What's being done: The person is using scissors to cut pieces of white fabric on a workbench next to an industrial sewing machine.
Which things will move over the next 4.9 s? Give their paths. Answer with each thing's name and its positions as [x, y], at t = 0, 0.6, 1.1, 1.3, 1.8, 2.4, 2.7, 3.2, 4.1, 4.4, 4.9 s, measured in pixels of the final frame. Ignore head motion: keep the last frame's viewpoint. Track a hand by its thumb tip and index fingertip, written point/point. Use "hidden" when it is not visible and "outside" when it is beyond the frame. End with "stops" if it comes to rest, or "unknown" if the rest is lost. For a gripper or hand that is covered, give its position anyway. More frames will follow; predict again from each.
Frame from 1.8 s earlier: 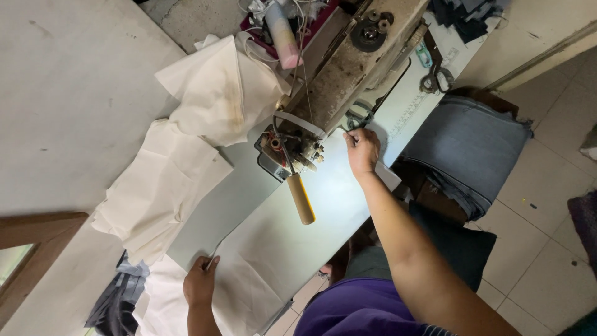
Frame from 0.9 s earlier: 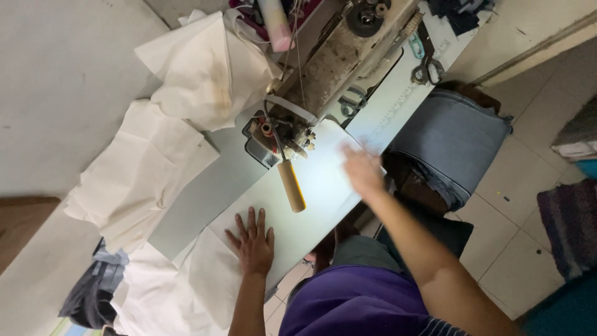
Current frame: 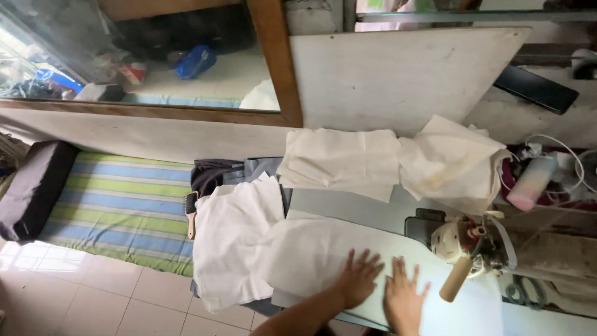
long white fabric piece: [373, 271] [421, 289] [432, 290] [418, 282] [390, 278] [331, 258] [358, 256] [354, 262] [355, 265] [356, 262] [357, 254]
left hand: [377, 285]/[384, 264] [348, 279]/[353, 258] [301, 233]/[299, 218] [358, 266]/[365, 248] [283, 251]/[274, 244] [222, 214]/[215, 211] [338, 268]/[338, 250] [336, 293]/[341, 277] [318, 317]/[326, 304] [306, 281]/[313, 264] [304, 270]/[311, 253]
right hand: [390, 278]/[398, 258] [405, 292]/[413, 273] [440, 295]/[448, 276] [442, 301]/[451, 279] [395, 290]/[402, 268] [350, 266]/[355, 249] [383, 260]/[361, 258] [371, 293]/[380, 282] [386, 305]/[388, 303] [394, 306]/[394, 300] [376, 287]/[377, 267]

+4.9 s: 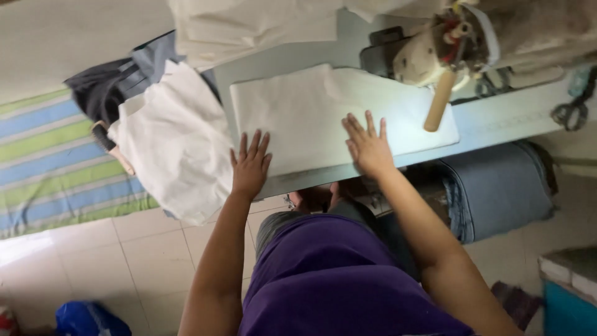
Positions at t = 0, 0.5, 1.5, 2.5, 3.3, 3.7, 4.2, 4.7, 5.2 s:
long white fabric piece: [317, 117] [301, 113] [305, 114] [300, 114] [304, 134] [311, 133] [302, 142] [287, 120] [289, 124]
large dark-handled tailor's scissors: [492, 82] [492, 82] [492, 82] [492, 82] [492, 82] [492, 82] [475, 108] [407, 212] [360, 192]
left hand: [268, 156]/[267, 135] [252, 156]/[254, 131] [248, 159]/[251, 134] [256, 169]/[251, 135] [281, 158]/[275, 135] [284, 154]/[279, 134] [299, 161]/[300, 137] [310, 136]/[313, 114] [328, 153]/[322, 125]
right hand: [346, 142]/[342, 121] [341, 130]/[339, 109] [358, 130]/[350, 118] [358, 144]/[355, 135] [317, 120]/[318, 106] [475, 108]/[481, 93] [462, 128]/[470, 120] [401, 243]/[402, 234] [355, 220]/[362, 224]

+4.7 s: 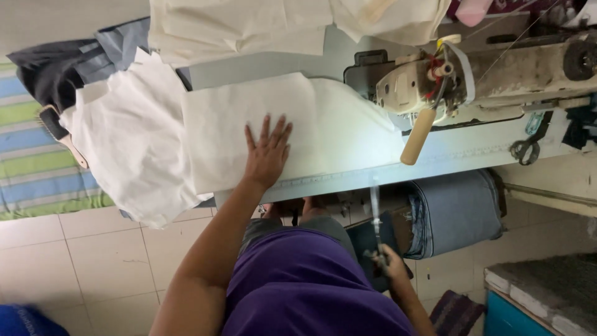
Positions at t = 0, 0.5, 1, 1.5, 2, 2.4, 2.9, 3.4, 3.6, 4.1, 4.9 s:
long white fabric piece: [266, 131] [267, 135] [264, 144] [259, 150] [254, 149] [250, 149] [249, 148] [249, 148] [249, 148] [286, 117] [293, 122]
large dark-handled tailor's scissors: [377, 229] [334, 208] [331, 200] [326, 186] [323, 168] [320, 152] [364, 180] [383, 215] [382, 212] [353, 223] [345, 216]
curved white fabric offcut: hidden hidden hidden hidden hidden [356, 139] [369, 142] outside [403, 25] stops
left hand: [288, 147]/[293, 125] [305, 167]/[301, 137] [305, 175]/[300, 144] [305, 180]/[298, 146] [305, 182]/[295, 144] [306, 182]/[294, 144] [345, 158]/[348, 124] [377, 28]/outside [289, 96]/[276, 76] [314, 136]/[314, 108] [307, 155]/[304, 132]
right hand: [368, 259]/[370, 249] [327, 235]/[333, 239] [323, 223]/[332, 230] [317, 208]/[326, 216] [316, 188]/[325, 197] [313, 168]/[324, 178] [357, 209]/[361, 212] [373, 243]/[378, 243] [374, 241]/[379, 243] [358, 257]/[361, 252] [341, 245]/[351, 249]

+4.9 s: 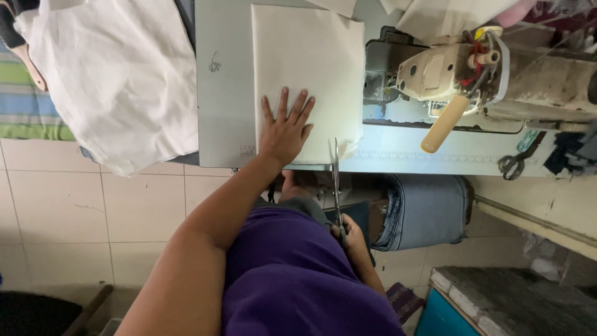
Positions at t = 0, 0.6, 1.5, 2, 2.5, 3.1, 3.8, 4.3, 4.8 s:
long white fabric piece: [308, 84] [309, 84] [308, 86] [307, 93] [305, 99] [302, 96] [295, 112] [295, 111] [295, 105]
large dark-handled tailor's scissors: [337, 196] [337, 202] [337, 194] [336, 184] [333, 175] [334, 154] [331, 164] [331, 156] [330, 148]
left hand: [311, 125]/[314, 99] [316, 128]/[317, 100] [327, 163]/[322, 116] [325, 170]/[321, 124] [323, 170]/[319, 130] [321, 132]/[316, 99] [319, 98]/[324, 72] [324, 94]/[333, 73] [305, 89]/[307, 61]
right hand: [328, 224]/[335, 230] [325, 230]/[336, 235] [323, 222]/[334, 226] [322, 214]/[332, 218] [320, 204]/[330, 207] [325, 185]/[323, 186] [318, 192]/[326, 197] [318, 184]/[328, 191] [319, 176]/[325, 184]

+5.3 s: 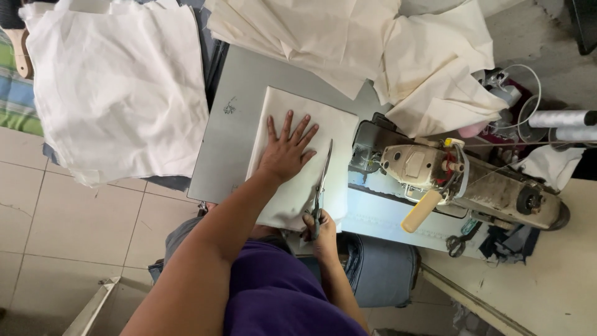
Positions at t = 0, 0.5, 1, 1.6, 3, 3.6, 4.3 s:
long white fabric piece: [298, 161] [297, 158] [293, 160] [288, 166] [279, 145] [290, 157] [287, 156]
large dark-handled tailor's scissors: [319, 191] [321, 176] [326, 170] [323, 171] [331, 264] [307, 254] [313, 239]
left hand: [316, 152]/[318, 127] [314, 148]/[316, 126] [321, 143]/[322, 114] [321, 154]/[320, 122] [281, 194]/[290, 176] [300, 185]/[307, 166] [295, 186]/[306, 163]
right hand: [302, 213]/[310, 223] [305, 196]/[314, 206] [319, 192]/[313, 199] [311, 188]/[314, 200] [311, 283]/[317, 291] [315, 280]/[292, 275] [322, 265]/[301, 263]

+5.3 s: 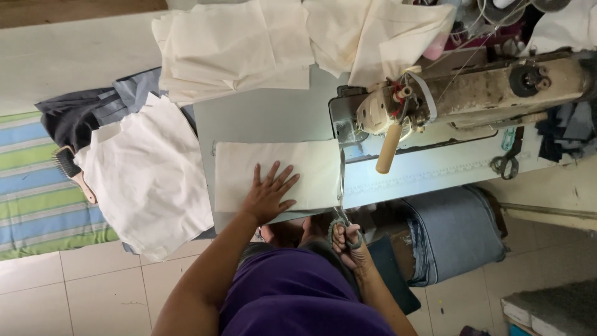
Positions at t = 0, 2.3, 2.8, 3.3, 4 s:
large dark-handled tailor's scissors: [342, 207] [351, 171] [342, 170] [333, 169] [445, 140]
wide white fabric sheet: [147, 177] [156, 179] [169, 191] [135, 197] [196, 178]
left hand: [296, 202]/[298, 175] [189, 210]/[177, 217] [167, 241]/[171, 244] [147, 185]/[123, 175] [266, 230]/[270, 217]
right hand: [357, 223]/[339, 230] [313, 171]/[319, 163] unknown

